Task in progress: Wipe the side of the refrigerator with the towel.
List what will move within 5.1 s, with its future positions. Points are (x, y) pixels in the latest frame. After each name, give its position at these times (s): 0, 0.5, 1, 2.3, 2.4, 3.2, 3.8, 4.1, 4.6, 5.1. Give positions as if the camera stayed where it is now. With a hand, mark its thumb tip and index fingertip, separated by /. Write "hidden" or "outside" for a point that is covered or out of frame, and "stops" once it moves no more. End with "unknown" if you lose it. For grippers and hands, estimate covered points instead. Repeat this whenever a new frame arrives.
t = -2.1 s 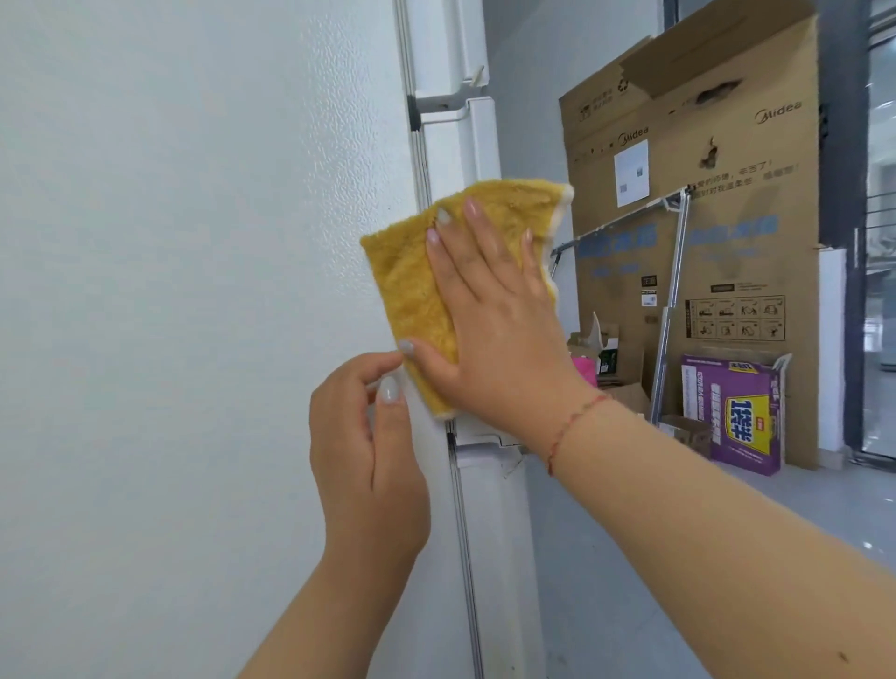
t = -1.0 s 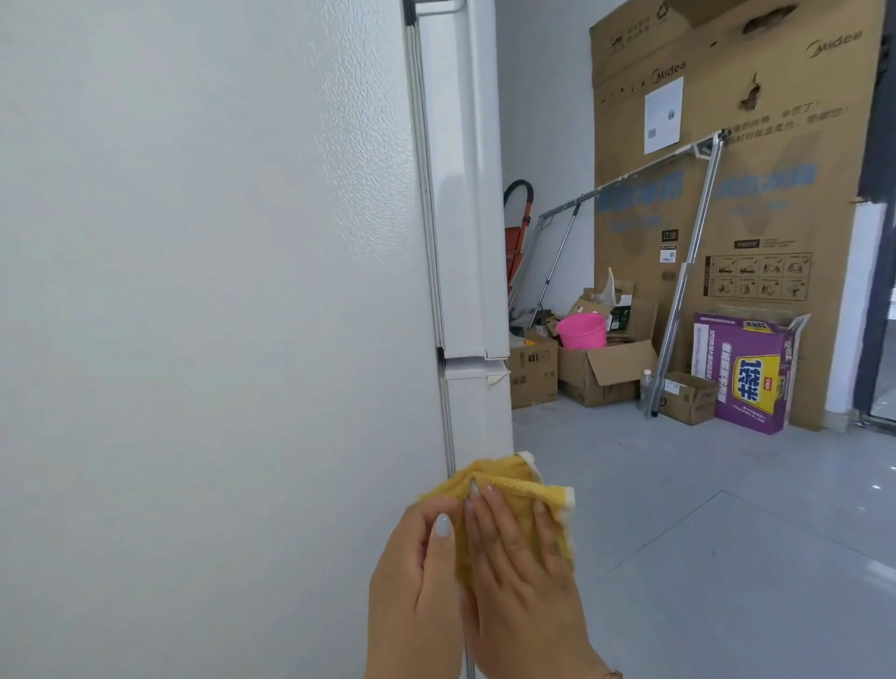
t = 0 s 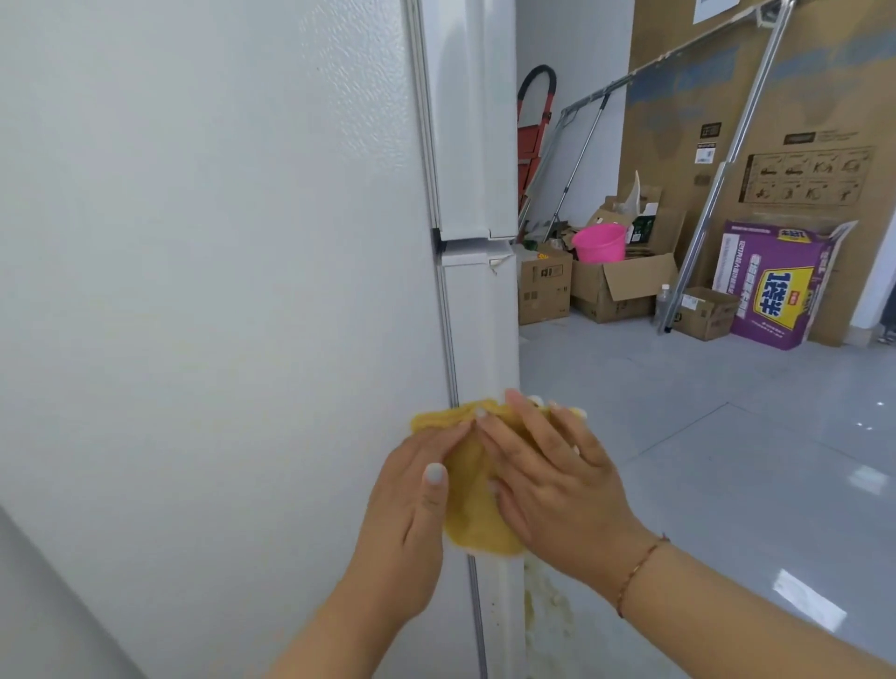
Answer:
yellow towel: (487, 469) (490, 435) (495, 529) (515, 549) (506, 529) outside (518, 677) outside outside outside
left hand: (434, 452)/(472, 416) (466, 469)/(480, 422) (491, 545)/(495, 508) (482, 490)/(506, 495) (468, 467)/(492, 470) (490, 629)/(537, 645) (484, 670)/(506, 656) outside outside outside
right hand: (496, 459)/(484, 412) (494, 418)/(483, 381) (519, 534)/(489, 505) (565, 553)/(569, 538) (566, 536)/(567, 532) (494, 650)/(522, 627) (514, 639)/(513, 636) (523, 643)/(519, 662) (576, 650)/outside outside

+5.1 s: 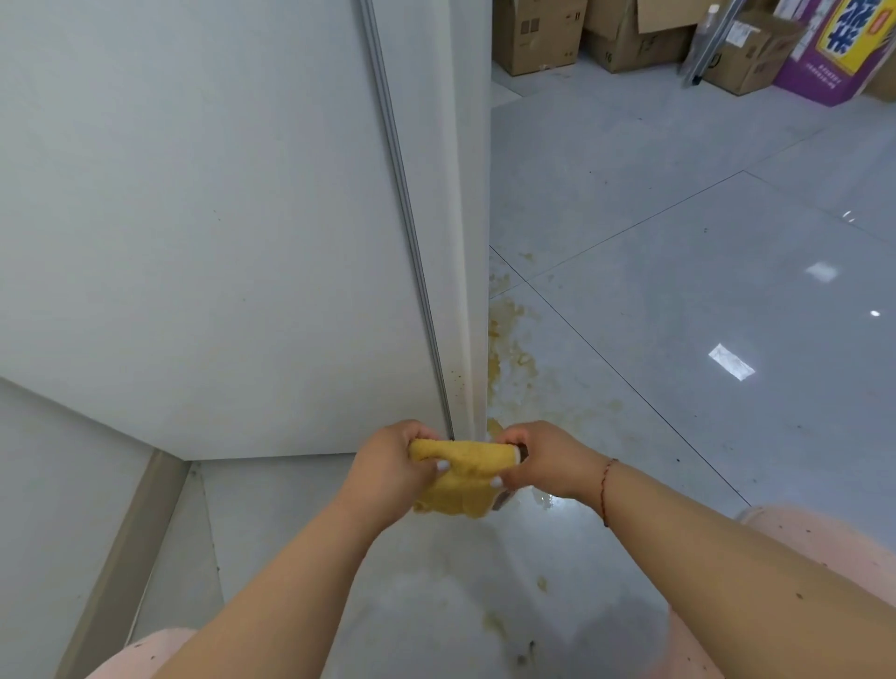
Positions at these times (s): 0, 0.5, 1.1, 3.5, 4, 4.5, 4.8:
yellow towel: (462, 473) (463, 507) (463, 480) (460, 289) (428, 59) hidden hidden
left hand: (444, 457)/(442, 448) (449, 491)/(452, 490) (433, 479)/(441, 478) (398, 286)/(411, 277) unknown
right hand: (490, 483)/(487, 457) (478, 446)/(464, 469) (496, 452)/(473, 467) unknown

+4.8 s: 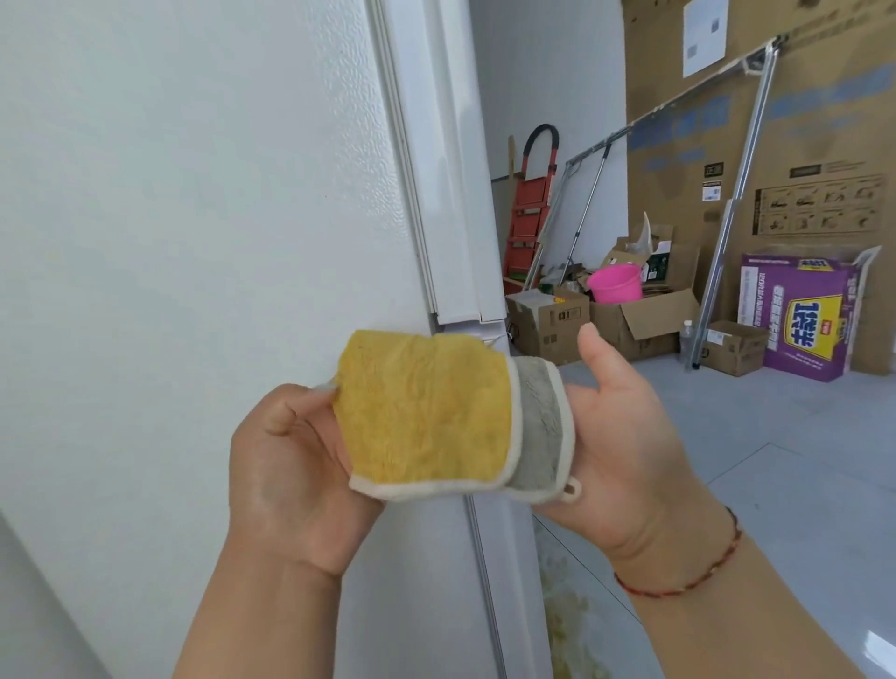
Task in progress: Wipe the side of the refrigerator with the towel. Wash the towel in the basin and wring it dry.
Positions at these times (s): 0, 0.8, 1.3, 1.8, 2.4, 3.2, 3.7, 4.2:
yellow towel: (448, 416) (528, 131) outside outside hidden hidden hidden hidden
left hand: (356, 390)/(390, 357) (453, 61)/(481, 33) outside outside unknown
right hand: (578, 322)/(452, 376) (674, 84)/(557, 112) outside unknown

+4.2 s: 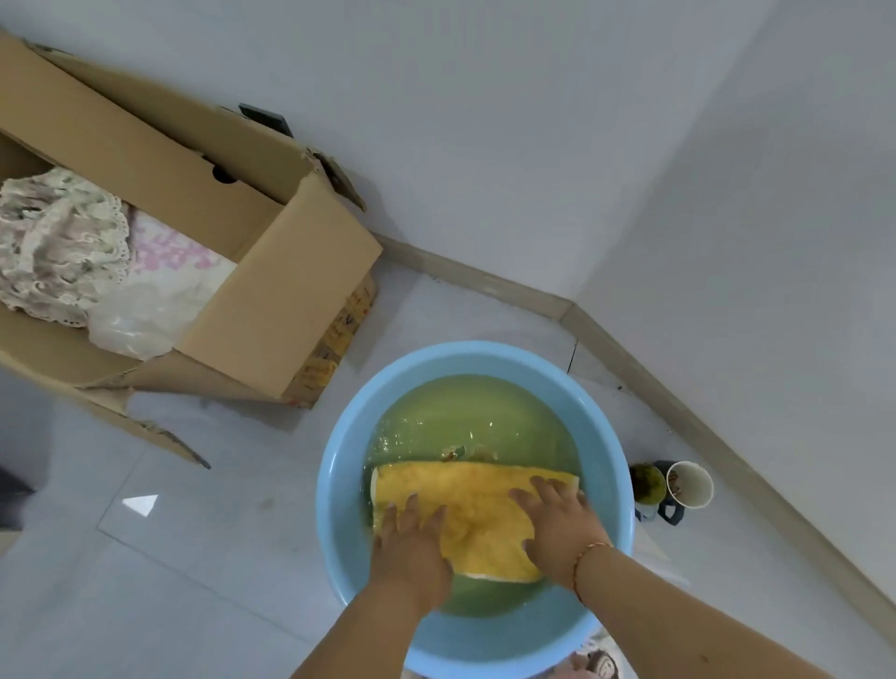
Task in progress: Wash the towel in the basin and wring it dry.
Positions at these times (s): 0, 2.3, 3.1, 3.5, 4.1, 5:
yellow towel: (475, 515) (465, 484) (487, 459) (483, 481) (469, 480) (500, 488)
left hand: (445, 555)/(442, 494) (427, 431)/(454, 439) (467, 449)/(480, 431) (437, 428)/(453, 439) (480, 455)/(467, 449) (527, 398)/(477, 420)
right hand: (527, 535)/(512, 480) (487, 442)/(501, 457) (507, 457)/(485, 427) (464, 499)/(462, 497) (484, 505)/(480, 478) (480, 507)/(464, 513)

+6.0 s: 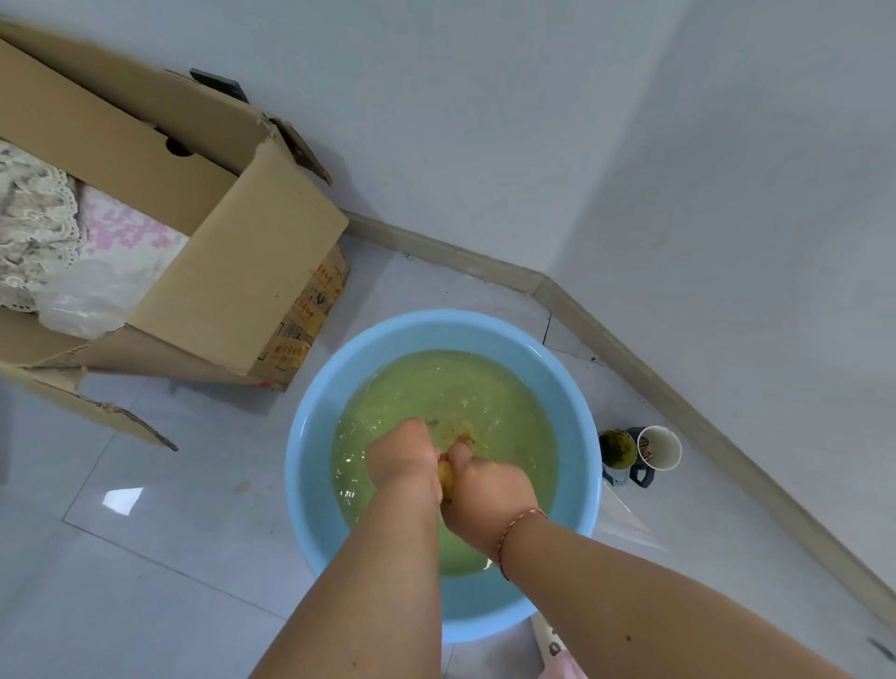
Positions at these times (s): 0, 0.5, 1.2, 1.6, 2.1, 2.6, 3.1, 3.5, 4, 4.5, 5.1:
yellow towel: (445, 476) (445, 460) (469, 235) hidden hidden hidden hidden hidden hidden hidden hidden
left hand: (421, 440)/(429, 438) (423, 429)/(432, 425) (392, 152)/(369, 117) unknown
right hand: (455, 485)/(452, 462) (468, 466)/(457, 436) (564, 217)/(580, 206) unknown

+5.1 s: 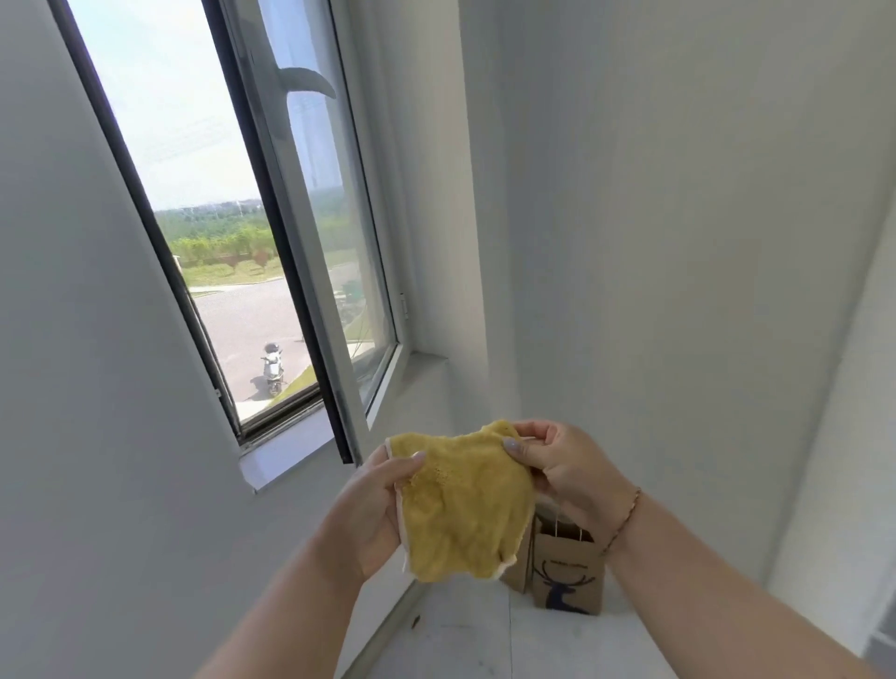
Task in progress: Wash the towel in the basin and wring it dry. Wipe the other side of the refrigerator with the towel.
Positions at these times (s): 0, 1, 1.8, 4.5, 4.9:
yellow towel: (462, 504) outside hidden hidden hidden
left hand: (428, 460)/(434, 453) outside/(892, 632) unknown
right hand: (501, 443)/(497, 436) outside unknown

